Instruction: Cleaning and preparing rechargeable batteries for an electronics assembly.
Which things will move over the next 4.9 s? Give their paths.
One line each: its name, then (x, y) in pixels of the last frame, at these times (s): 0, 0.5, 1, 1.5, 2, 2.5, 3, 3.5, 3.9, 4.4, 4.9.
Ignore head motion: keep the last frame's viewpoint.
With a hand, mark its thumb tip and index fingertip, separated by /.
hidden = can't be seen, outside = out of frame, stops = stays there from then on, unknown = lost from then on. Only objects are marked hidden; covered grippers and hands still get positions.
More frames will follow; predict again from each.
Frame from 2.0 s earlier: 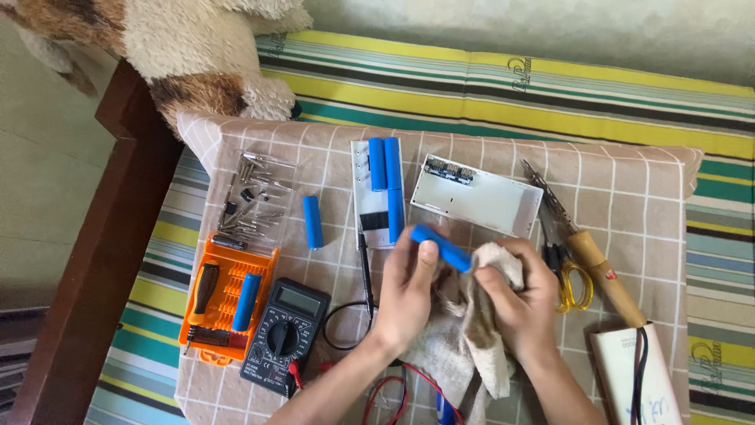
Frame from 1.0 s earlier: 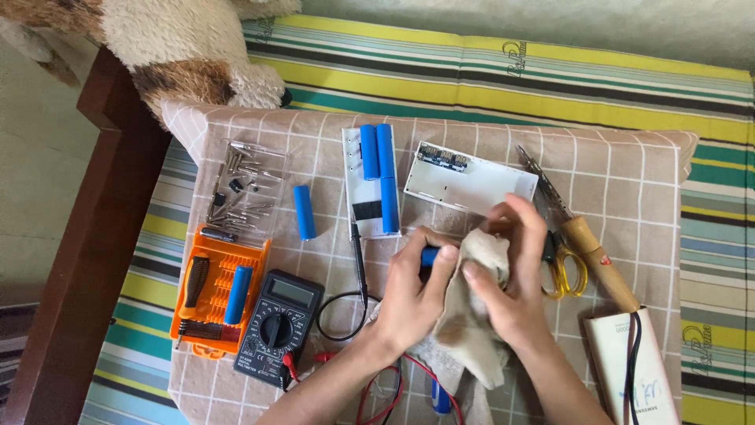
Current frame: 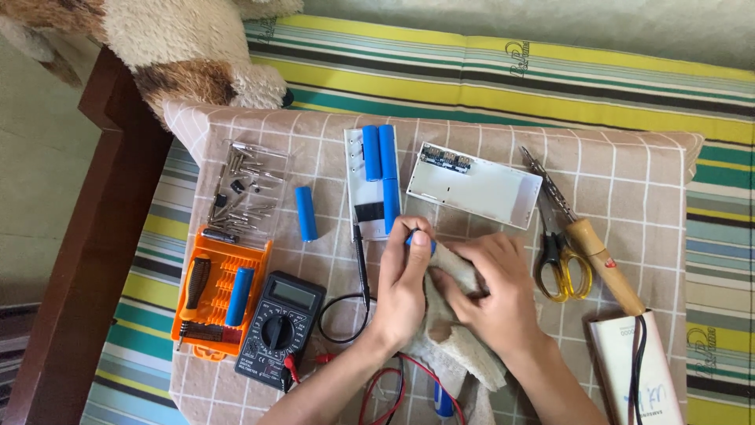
blue cylindrical battery: (422, 244) (463, 248) (439, 249) (461, 246) (454, 241) (449, 243) (441, 230) (442, 232) (442, 234) stops
stained beige cleaning cloth: (461, 325) (471, 327) (463, 327) (470, 314) (479, 311) (472, 328) stops
left hand: (422, 236)/(433, 237) (464, 266)/(459, 244) (449, 250)/(441, 268) (432, 231)/(446, 285) (418, 235)/(449, 250) (450, 250)/(451, 215) (449, 243)/(434, 198) (454, 245)/(434, 202) (453, 245)/(430, 207) (455, 250)/(421, 219) (451, 243)/(422, 216)
right hand: (438, 276)/(450, 249) (487, 255)/(479, 237) (453, 271)/(458, 236) (479, 250)/(494, 237) (549, 236)/(514, 234) (477, 262)/(473, 251) (463, 257)/(463, 235) (460, 260)/(463, 249) (460, 258)/(466, 249) (450, 264)/(460, 229) (466, 259)/(466, 248)

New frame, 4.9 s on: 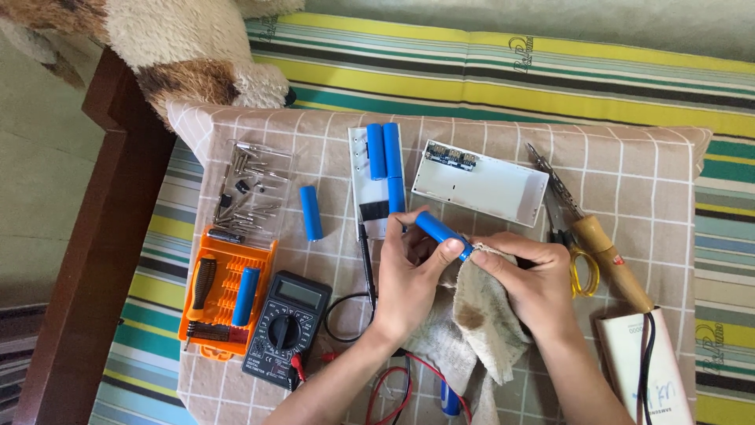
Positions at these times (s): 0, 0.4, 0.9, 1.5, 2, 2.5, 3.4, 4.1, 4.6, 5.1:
blue cylindrical battery: (444, 235) (441, 233) (459, 238) (461, 249) (456, 242) (466, 246) (462, 242) (466, 253) (446, 258) (446, 246)
stained beige cleaning cloth: (474, 325) (470, 322) (476, 320) (470, 325) (469, 324) (471, 331) (470, 332) (497, 303) (475, 325) (473, 323)
left hand: (457, 241)/(427, 214) (465, 245)/(423, 212) (443, 236)/(442, 222) (448, 236)/(454, 234) (459, 250)/(457, 222) (473, 254)/(484, 257) (468, 249)/(476, 224) (477, 261)/(480, 241) (456, 263)/(459, 250) (452, 258)/(450, 234)
right hand: (472, 257)/(473, 246) (452, 261)/(461, 230) (464, 256)/(475, 224) (473, 243)/(456, 240) (460, 260)/(466, 240) (474, 263)/(458, 254) (458, 257)/(460, 227) (579, 241)/(535, 202) (479, 261)/(485, 246) (470, 281)/(468, 239)

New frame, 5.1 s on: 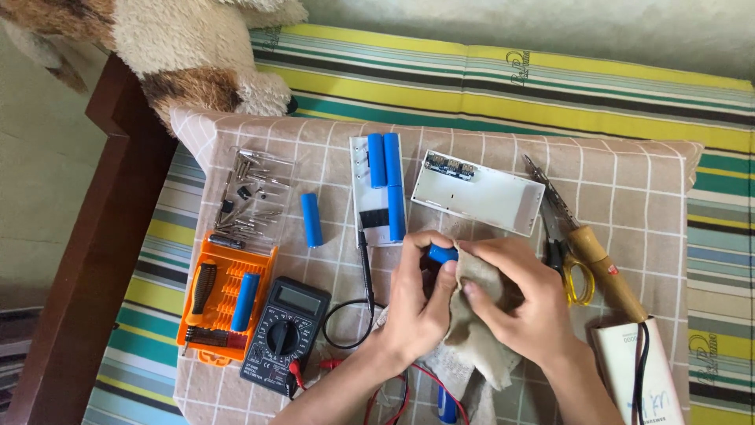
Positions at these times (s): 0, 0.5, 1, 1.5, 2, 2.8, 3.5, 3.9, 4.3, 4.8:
blue cylindrical battery: (445, 255) (461, 252) (460, 257) (457, 259) (454, 247) (457, 248) (447, 249) (449, 246) (444, 236) (447, 264)
left hand: (451, 266)/(449, 243) (450, 252)/(464, 234) (468, 265)/(461, 261) (469, 266)/(469, 248) (464, 249)/(468, 237) (449, 245)/(459, 239) (440, 243)/(455, 230) (449, 244)/(463, 235) (448, 245)/(468, 245) (469, 283)/(456, 244)
right hand: (468, 290)/(466, 248) (469, 277)/(475, 269) (458, 282)/(478, 277) (462, 279)/(463, 257) (463, 274)/(465, 241) (476, 267)/(475, 235) (466, 273)/(465, 256) (468, 273)/(466, 262) (514, 236)/(505, 219) (468, 270)/(461, 234)

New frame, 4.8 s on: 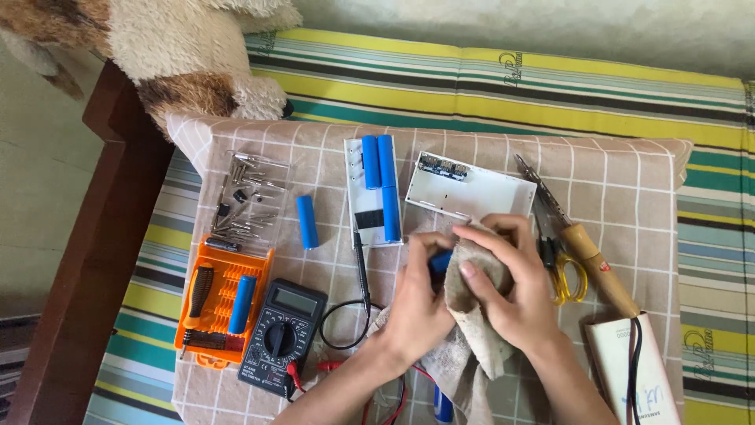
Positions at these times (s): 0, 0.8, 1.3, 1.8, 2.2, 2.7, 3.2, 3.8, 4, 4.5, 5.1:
blue cylindrical battery: (441, 262) (446, 245) (437, 250) (443, 275) (452, 268) (463, 259) (456, 257) (443, 259) (448, 261) (451, 250) (438, 249)
stained beige cleaning cloth: (470, 321) (466, 334) (465, 338) (463, 345) (460, 347) (468, 342) stops
left hand: (464, 281)/(450, 243) (458, 245)/(454, 238) (454, 242)/(437, 268) (475, 261)/(445, 288) (449, 247)/(434, 305) (453, 265)/(465, 238) (460, 261)/(467, 255) (460, 261)/(442, 269) (455, 256)/(458, 240) (450, 253)/(460, 241) (418, 229)/(444, 235)
right hand: (462, 268)/(455, 232) (459, 267)/(457, 233) (459, 270)/(453, 245) (480, 255)/(477, 287) (445, 285)/(453, 286) (469, 269)/(466, 287) (468, 275)/(452, 268) (455, 280)/(460, 287) (459, 274)/(467, 290) (488, 268)/(460, 240) (470, 267)/(464, 277)

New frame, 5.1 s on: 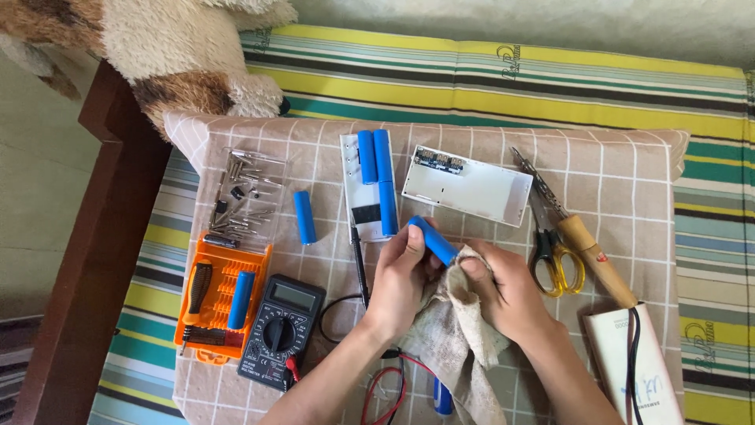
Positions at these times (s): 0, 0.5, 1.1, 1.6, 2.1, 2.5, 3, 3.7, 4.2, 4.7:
left hand: (413, 222)/(439, 227) (423, 231)/(449, 235) (416, 229)/(442, 231) (421, 231)/(444, 235) (432, 235)/(453, 239) (421, 232)/(444, 236) stops
right hand: (465, 258)/(460, 268) (455, 275)/(459, 275) (449, 265)/(454, 269) (453, 263)/(458, 274) (463, 261)/(461, 277) (452, 260)/(461, 276) (442, 271)/(462, 278) (456, 256)/(467, 282) (458, 254)/(462, 276) (447, 268)/(460, 278)

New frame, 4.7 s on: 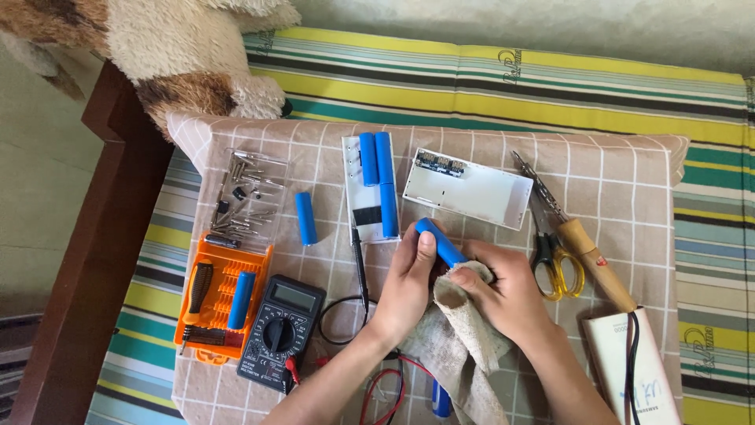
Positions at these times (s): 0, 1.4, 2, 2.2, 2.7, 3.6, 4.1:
left hand: (427, 232)/(449, 239) (409, 225)/(435, 233) (418, 229)/(440, 236) (421, 231)/(444, 240) (419, 228)/(445, 240) (410, 228)/(438, 243) (410, 229)/(438, 243)

